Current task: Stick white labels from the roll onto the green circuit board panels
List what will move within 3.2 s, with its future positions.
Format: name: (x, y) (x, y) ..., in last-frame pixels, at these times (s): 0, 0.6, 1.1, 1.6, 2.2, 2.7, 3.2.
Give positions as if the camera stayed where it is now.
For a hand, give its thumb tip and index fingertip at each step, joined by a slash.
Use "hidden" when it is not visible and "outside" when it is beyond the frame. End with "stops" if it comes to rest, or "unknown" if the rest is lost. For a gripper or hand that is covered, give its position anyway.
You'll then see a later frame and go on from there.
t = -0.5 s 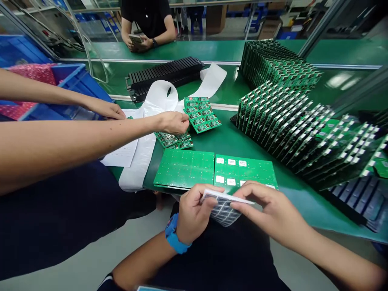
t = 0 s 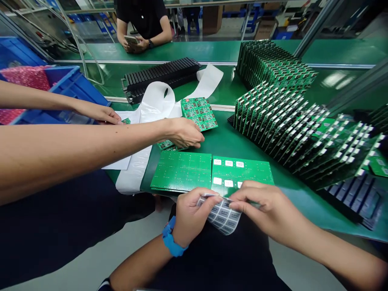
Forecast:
label backing sheet: (222, 215) (227, 215) (230, 215) (230, 226) (229, 225) (222, 216) (147, 203)
small white label: hidden (247, 204) (258, 182) (266, 165) (253, 165) (249, 166) (249, 166)
left hand: (216, 196)/(217, 199) (219, 198)/(217, 206) (228, 205)/(222, 206) (230, 214)/(233, 206) (226, 211)/(231, 207) (229, 219)/(227, 210) (132, 188)/(144, 185)
right hand: (232, 202)/(227, 208) (252, 206)/(250, 207) unknown

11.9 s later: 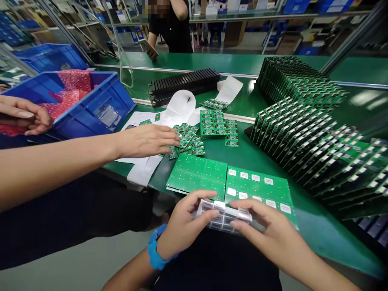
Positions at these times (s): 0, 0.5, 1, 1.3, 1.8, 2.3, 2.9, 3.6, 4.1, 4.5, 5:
label backing sheet: (223, 217) (232, 224) (248, 221) (258, 228) (247, 230) (242, 224) (225, 228) (217, 215) (210, 215) (206, 212) (206, 213)
left hand: (215, 210)/(216, 194) (222, 217)/(223, 209) (231, 216)/(239, 213) (233, 231)/(256, 230) (229, 220)/(244, 219) (232, 211)/(241, 207) (219, 209)/(223, 208) (206, 202)/(208, 206) (187, 206)/(192, 207) (194, 201)/(195, 204) (193, 199)/(196, 202)
right hand: (235, 219)/(230, 207) (262, 220)/(256, 221) (283, 217)/(268, 205) (291, 223)/(290, 188) (285, 179)/(283, 161) (295, 185)/(295, 171) (230, 209)/(222, 205) (230, 182)/(224, 176) (218, 135)/(222, 125) (220, 161)/(213, 153) (221, 166)/(211, 159)

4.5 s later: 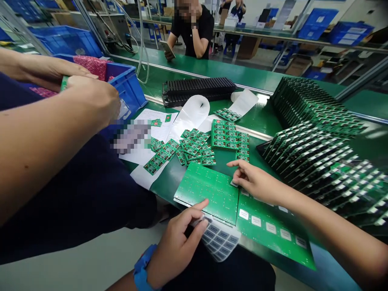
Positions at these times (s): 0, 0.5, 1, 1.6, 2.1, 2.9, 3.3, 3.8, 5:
label backing sheet: (218, 238) (217, 238) (219, 237) (220, 248) (219, 262) (212, 254) (214, 246) (224, 261) (203, 236)
small white label: hidden hidden hidden hidden (208, 232) (222, 181) (223, 183) (223, 183) hidden
left hand: (204, 222)/(205, 225) (204, 219)/(206, 222) (205, 219)/(209, 219) (202, 223)/(206, 226) (204, 225)/(204, 235) (200, 222)/(203, 230) (195, 220)/(199, 226) (218, 251)/(216, 230) (195, 214)/(201, 207)
right hand: (234, 179)/(227, 169) (235, 184)/(225, 175) (235, 199)/(230, 191) (222, 209)/(221, 212) (212, 226)/(215, 234) (222, 178)/(225, 183) (251, 179)/(252, 174) (235, 247)/(236, 257) (212, 174)/(216, 179)

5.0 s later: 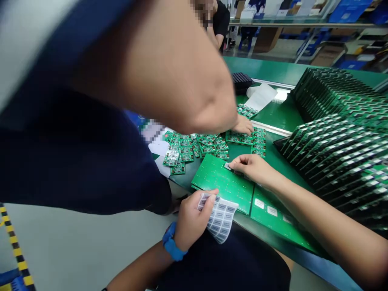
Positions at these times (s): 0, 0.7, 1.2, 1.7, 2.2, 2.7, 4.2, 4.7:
label backing sheet: (219, 217) (219, 219) (220, 215) (224, 215) (223, 215) (223, 215) (231, 223) (231, 228)
small white label: hidden hidden hidden (221, 168) (205, 157) (205, 159) stops
left hand: (212, 197)/(217, 192) (211, 198)/(216, 194) (204, 195)/(215, 200) (204, 194)/(214, 197) (206, 194)/(215, 192) (206, 195)/(214, 194) (225, 215)/(225, 202) (223, 205)/(224, 208)
right hand: (227, 163)/(231, 169) (218, 160)/(217, 151) (215, 175)/(212, 172) (214, 162)/(219, 169) (207, 158)/(210, 162) (208, 159)/(210, 163) (231, 216)/(237, 224) (237, 214)/(234, 219)

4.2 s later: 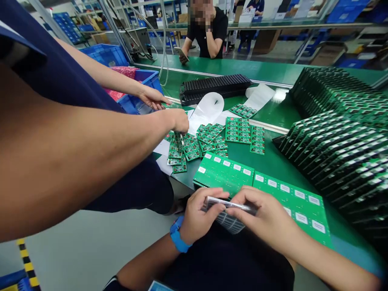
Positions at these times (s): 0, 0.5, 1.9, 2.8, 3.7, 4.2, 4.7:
label backing sheet: (229, 213) (229, 219) (220, 217) (230, 223) (229, 221) (228, 222) (224, 224)
small white label: hidden hidden (223, 164) (221, 179) stops
small white label: hidden hidden hidden (216, 200) (232, 184) stops
left hand: (223, 206)/(223, 194) (222, 198)/(223, 201) (210, 204)/(213, 204) (216, 201)/(216, 209) (214, 201)/(213, 209) (214, 202)/(213, 210) (204, 208)/(206, 214)
right hand: (229, 207)/(235, 214) (235, 205)/(232, 210) (222, 172)/(219, 165) (221, 198)/(224, 205) (239, 181)/(240, 177) (245, 187)/(240, 183) (236, 202)/(244, 181)

